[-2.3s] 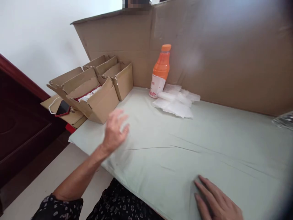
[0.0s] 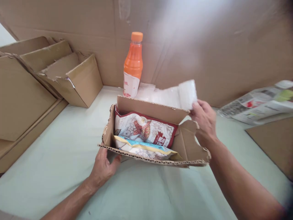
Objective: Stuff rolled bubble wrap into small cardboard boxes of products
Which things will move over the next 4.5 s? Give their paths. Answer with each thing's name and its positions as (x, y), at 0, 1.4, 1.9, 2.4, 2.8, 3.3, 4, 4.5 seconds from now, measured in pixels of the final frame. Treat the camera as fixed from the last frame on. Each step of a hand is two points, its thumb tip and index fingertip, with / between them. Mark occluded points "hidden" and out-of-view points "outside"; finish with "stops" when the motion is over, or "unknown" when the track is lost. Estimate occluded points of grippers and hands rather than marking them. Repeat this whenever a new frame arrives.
cardboard box of snack bags: hidden (148, 120) (148, 120) (148, 120) (154, 119) (166, 108) (162, 108) (168, 117)
long bubble wrap strip: (176, 98) (206, 164) (173, 190) (173, 171) (169, 174) (169, 174) (174, 182) (150, 198)
right hand: (190, 102)/(187, 102) (196, 180)/(201, 180) (178, 167)/(172, 155) (196, 169)/(193, 158) (166, 140)/(167, 131) (171, 132)/(171, 130) (171, 138)/(173, 126) (164, 151)/(163, 138)

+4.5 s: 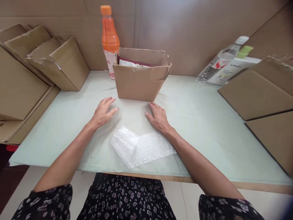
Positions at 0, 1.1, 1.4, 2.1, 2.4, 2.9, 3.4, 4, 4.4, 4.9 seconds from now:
long bubble wrap strip: (140, 147) (138, 152) (132, 144) (138, 134) (139, 130) (132, 133) (130, 136) (131, 137) (131, 134) (133, 145)
left hand: (117, 111)/(117, 104) (121, 149)/(122, 150) (120, 162)/(126, 159) (125, 143)/(129, 138) (128, 143)/(127, 128) (127, 147)/(130, 137) (123, 145)/(125, 133) (123, 138)/(124, 129) (119, 143)/(113, 129) (131, 146)/(128, 128)
right hand: (147, 113)/(147, 104) (163, 138)/(162, 139) (142, 117)/(136, 110) (150, 133)/(146, 126) (136, 161)/(133, 150) (142, 152)/(139, 146) (139, 150)/(135, 143) (137, 146)/(132, 138) (137, 138)/(133, 132) (136, 149)/(129, 130)

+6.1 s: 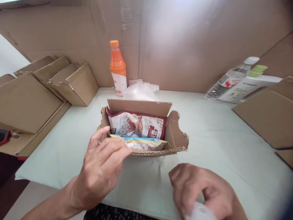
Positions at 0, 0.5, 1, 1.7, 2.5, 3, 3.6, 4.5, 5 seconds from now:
cardboard box of snack bags: (142, 130) (137, 136) (132, 135) (141, 132) (167, 136) (160, 129) (202, 136) (281, 121) (285, 120)
long bubble wrap strip: (201, 212) (147, 155) (121, 126) (156, 138) (156, 138) (156, 138) hidden hidden hidden
left hand: (120, 150)/(131, 151) (108, 160)/(115, 159) (104, 156)/(108, 153) (105, 145)/(100, 127) (132, 147)/(135, 131) (130, 134)/(131, 126) (155, 137)/(152, 130) (168, 151)/(171, 149) (167, 152)/(171, 150)

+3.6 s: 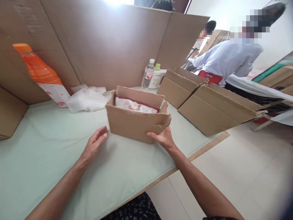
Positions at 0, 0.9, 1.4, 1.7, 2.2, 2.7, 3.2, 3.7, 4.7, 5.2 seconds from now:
cardboard box of snack bags: (137, 116) (170, 93) (169, 92) (168, 91) (168, 91) (169, 89) (168, 90) (168, 90) (168, 89) (148, 92)
left hand: (107, 133)/(107, 127) (123, 138)/(126, 135) (123, 140)/(126, 136) (123, 139)/(126, 136) (123, 138)/(127, 136) (124, 139)/(127, 136) (122, 140)/(127, 136) (124, 139)/(127, 136) (124, 140)/(128, 136) (124, 139)/(128, 134)
right hand: (146, 133)/(158, 112) (170, 110)/(178, 105) (166, 111)/(169, 112) (161, 114)/(162, 116) (151, 109)/(151, 104) (144, 97)/(146, 92) (154, 109)/(156, 105) (158, 108)/(158, 106) (148, 95)/(154, 87) (124, 121)/(122, 118)

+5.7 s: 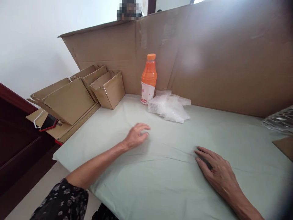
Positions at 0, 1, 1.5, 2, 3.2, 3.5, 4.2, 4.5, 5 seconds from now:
cardboard box of white and purple packs: (109, 90) (117, 124) (119, 129) (133, 129) stops
folded bubble wrap piece: hidden hidden hidden hidden (175, 116) (176, 119) (174, 148) (174, 153) (174, 152)
left hand: (146, 132)/(150, 129) (97, 134)/(94, 122) (90, 138)/(98, 133) (112, 143)/(113, 134) (121, 145)/(116, 134) (121, 146)/(116, 134) (120, 147)/(116, 139) stops
right hand: (197, 158)/(193, 152) (199, 158)/(194, 154) (162, 154)/(160, 138) (167, 150)/(163, 142) (174, 125)/(172, 124) (181, 128)/(178, 128) (176, 160)/(174, 161) (181, 160)/(177, 157) (183, 158)/(178, 152)

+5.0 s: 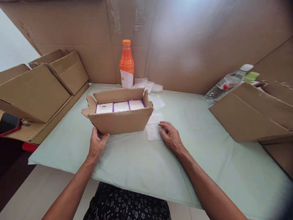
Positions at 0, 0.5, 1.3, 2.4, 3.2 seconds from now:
folded bubble wrap piece: (154, 126) (154, 127) (156, 129) (163, 137) (156, 147)
left hand: (109, 133)/(104, 126) (109, 133)/(104, 125) (108, 133)/(103, 128) (98, 133)/(92, 124) (144, 148)/(147, 145)
right hand: (161, 129)/(157, 126) (160, 128)/(157, 127) (161, 130)/(158, 128) (171, 138)/(169, 140) (164, 153)/(160, 149)

